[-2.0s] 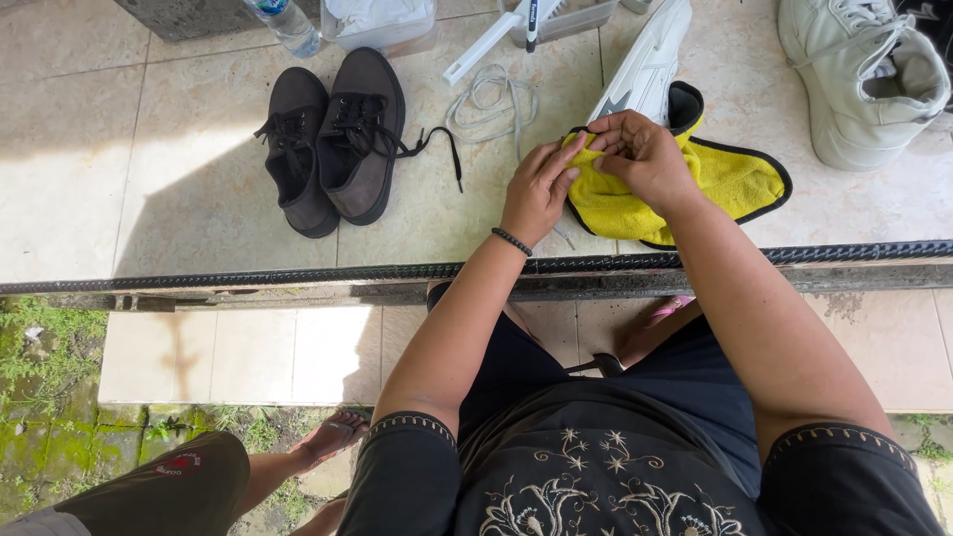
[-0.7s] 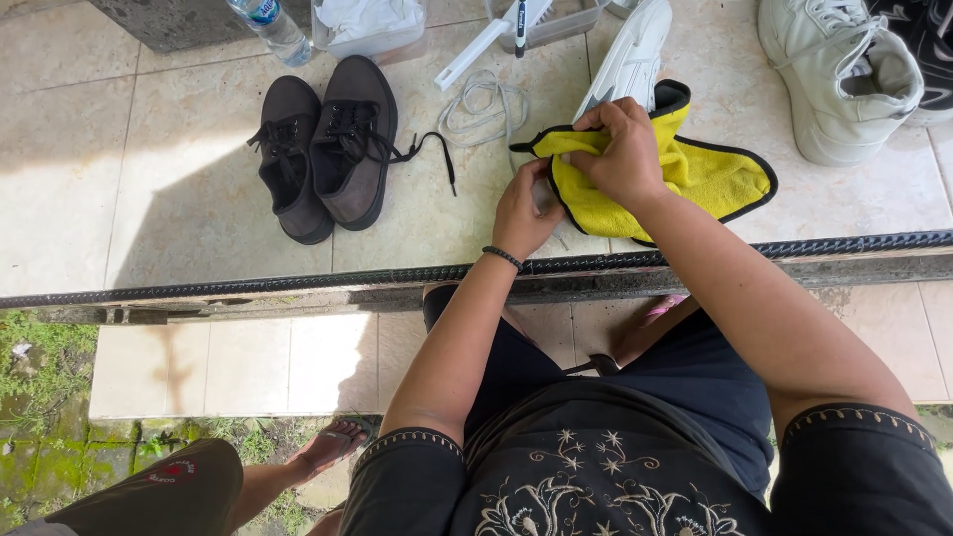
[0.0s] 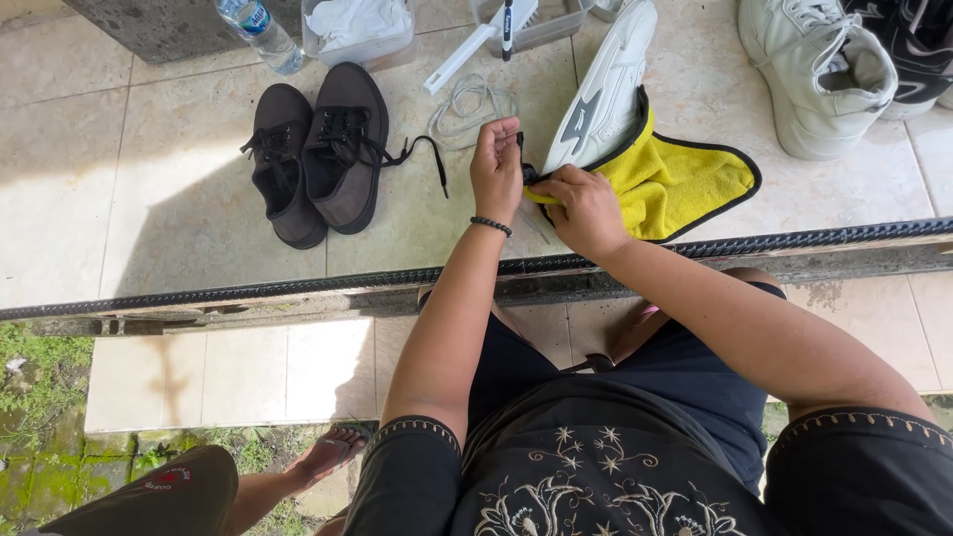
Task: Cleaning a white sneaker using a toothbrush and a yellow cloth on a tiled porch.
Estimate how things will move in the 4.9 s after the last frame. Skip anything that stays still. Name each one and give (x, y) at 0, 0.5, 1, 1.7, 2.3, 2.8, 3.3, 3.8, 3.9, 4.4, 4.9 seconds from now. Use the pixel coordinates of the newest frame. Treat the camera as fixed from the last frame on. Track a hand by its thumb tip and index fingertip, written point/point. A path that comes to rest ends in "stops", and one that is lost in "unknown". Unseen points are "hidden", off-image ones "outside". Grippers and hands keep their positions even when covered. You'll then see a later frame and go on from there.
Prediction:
white sneaker without laces: (602, 101) (605, 96) (580, 83) (595, 108) (589, 108) (572, 120) (562, 128) (551, 131) (557, 131) (566, 135) (574, 131)
yellow cloth with black trim: (663, 185) (658, 195) (698, 160) (692, 170) (687, 172) (674, 178) (655, 160) (654, 174) (650, 178) (670, 187) (676, 187)
left hand: (508, 140)/(515, 121) (599, 122)/(564, 106) (546, 124)/(563, 126) (599, 177)/(565, 136) (582, 183)/(572, 153) (610, 186)/(566, 151) (586, 179)/(564, 202) (579, 181)/(565, 204) (582, 185)/(558, 165) (580, 184)/(556, 162) (588, 202)/(535, 188)
right hand: (550, 205)/(536, 192) (568, 213)/(561, 203) (723, 139)/(726, 112) (670, 129)/(659, 146) (668, 141)/(656, 152) (621, 144)/(621, 143) (635, 87)/(630, 78) (594, 138)/(600, 135) (610, 151)/(609, 144) (627, 207)/(638, 189) (640, 212)/(652, 199)

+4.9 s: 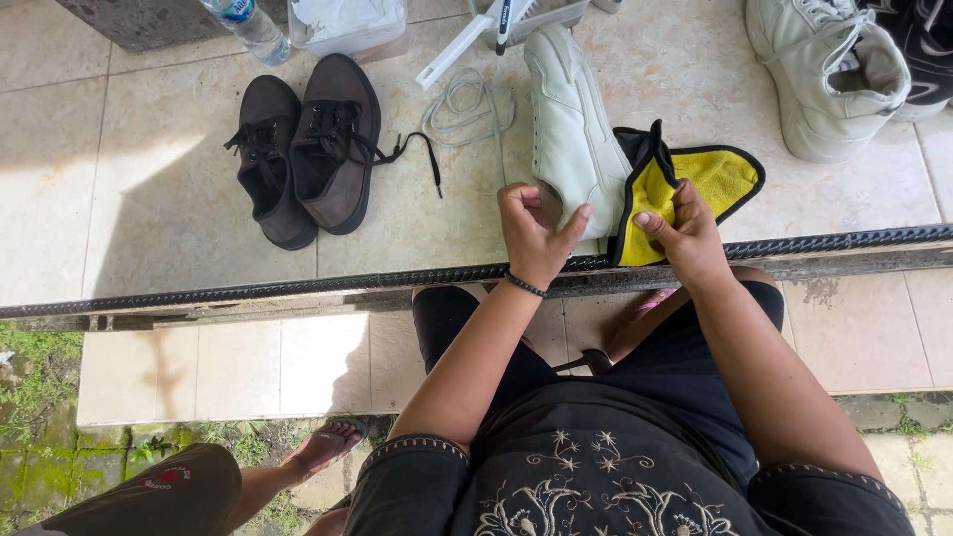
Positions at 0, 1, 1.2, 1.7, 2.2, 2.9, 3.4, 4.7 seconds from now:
white sneaker without laces: (575, 134) (589, 131) (598, 133) (597, 135) (598, 138) (588, 144) (605, 145) (606, 147)
yellow cloth with black trim: (679, 191) (689, 172) (689, 168) (682, 174) (684, 171) (680, 182) (685, 192) (691, 158)
left hand: (588, 207)/(533, 192) (643, 210)/(652, 161) (651, 200)/(650, 155) (646, 190)/(618, 148) (648, 204)/(627, 163) (650, 226)/(645, 182) (616, 245)/(644, 208) (623, 233)/(600, 212)
right hand: (641, 216)/(653, 202) (707, 138)/(691, 148) (731, 119)/(701, 136) (716, 111)/(689, 114) (725, 118)/(699, 118) (702, 150)/(681, 155) (721, 150)/(694, 153) (666, 108)/(673, 101)

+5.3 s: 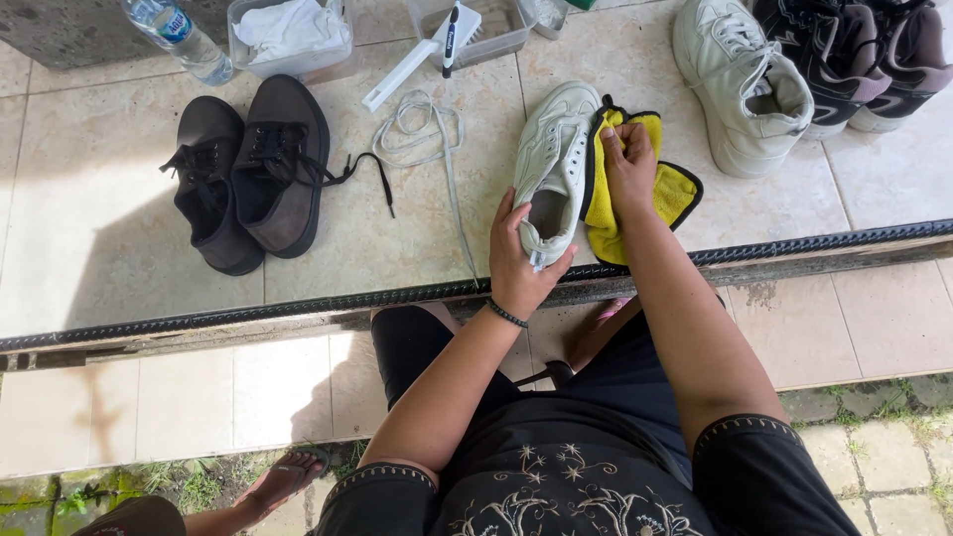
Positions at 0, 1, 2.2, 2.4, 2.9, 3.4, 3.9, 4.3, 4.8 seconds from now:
white sneaker without laces: (555, 167) (543, 176) (544, 184) (542, 174) (519, 158) (503, 147) (503, 140) (509, 142) (503, 137)
yellow cloth with black trim: (637, 185) (608, 166) (603, 155) (596, 154) (610, 164) (596, 192) (599, 216) (606, 212) (538, 255)
left hand: (574, 243)/(525, 200) (564, 226)/(565, 217) (552, 227)/(568, 226) (538, 236)/(561, 216) (526, 215)/(496, 188) (540, 220)/(491, 183) (543, 226)/(505, 179) (545, 229)/(505, 171) (521, 232)/(527, 213)
right hand: (611, 124)/(614, 137) (553, 79)/(545, 77) (531, 115)/(535, 110) (547, 75)/(550, 74) (567, 87)/(566, 71) (550, 154)/(561, 150) (562, 183)/(548, 172) (598, 187)/(593, 175) (609, 169)/(602, 168)

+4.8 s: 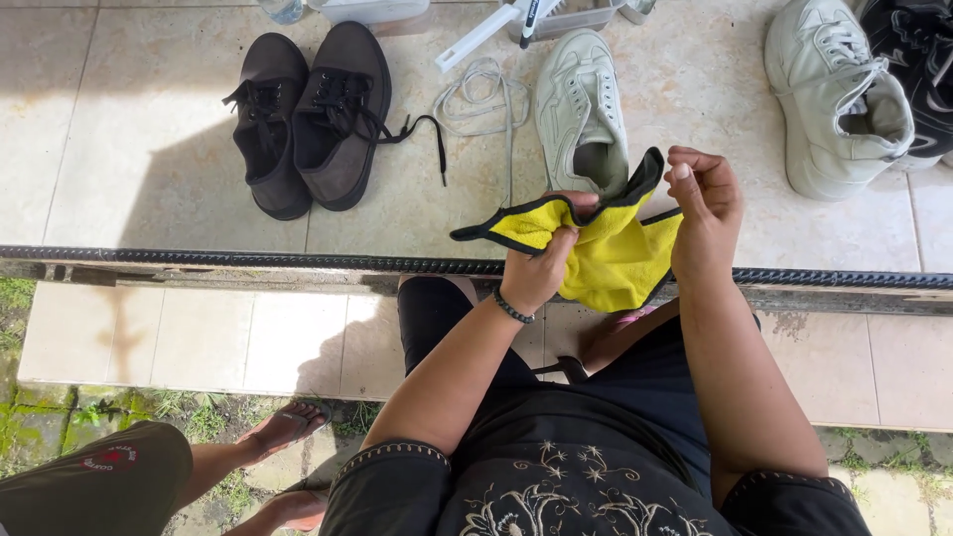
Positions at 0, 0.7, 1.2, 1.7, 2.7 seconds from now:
white sneaker without laces: (582, 116) (617, 113) (638, 104) (645, 109) (638, 117)
yellow cloth with black trim: (596, 244) (555, 217) (574, 210) (575, 208) (570, 239)
left hand: (582, 218)/(592, 200) (580, 155)/(542, 133) (656, 208)/(616, 145) (626, 176)/(604, 134) (620, 222)/(611, 211)
right hand: (684, 167)/(676, 164) (637, 159)/(646, 128) (649, 161)/(656, 119) (654, 160)/(659, 120) (658, 158)/(660, 119)

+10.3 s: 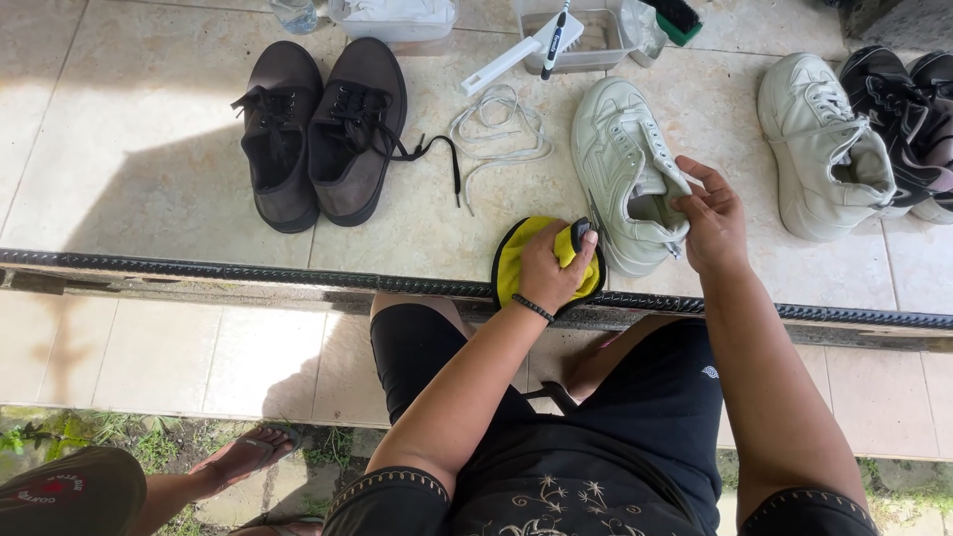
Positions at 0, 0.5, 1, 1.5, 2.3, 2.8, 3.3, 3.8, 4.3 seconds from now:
yellow cloth with black trim: (548, 262) (548, 256) (551, 254) (571, 271) (793, 243) (751, 219) (697, 186) (685, 169) (678, 144)
left hand: (595, 235)/(580, 240) (614, 249)/(588, 226) (574, 228)/(575, 211) (616, 322)/(617, 255) (691, 259)/(651, 244) (594, 223)/(572, 228) (601, 243)/(561, 204) stops
right hand: (673, 205)/(680, 162) (678, 190)/(674, 170) (697, 231)/(681, 218) (627, 319)/(637, 279) (816, 217)/(841, 190) (727, 169)/(734, 179) (647, 135)/(667, 136) (679, 108)/(685, 98) (654, 77)/(670, 79)

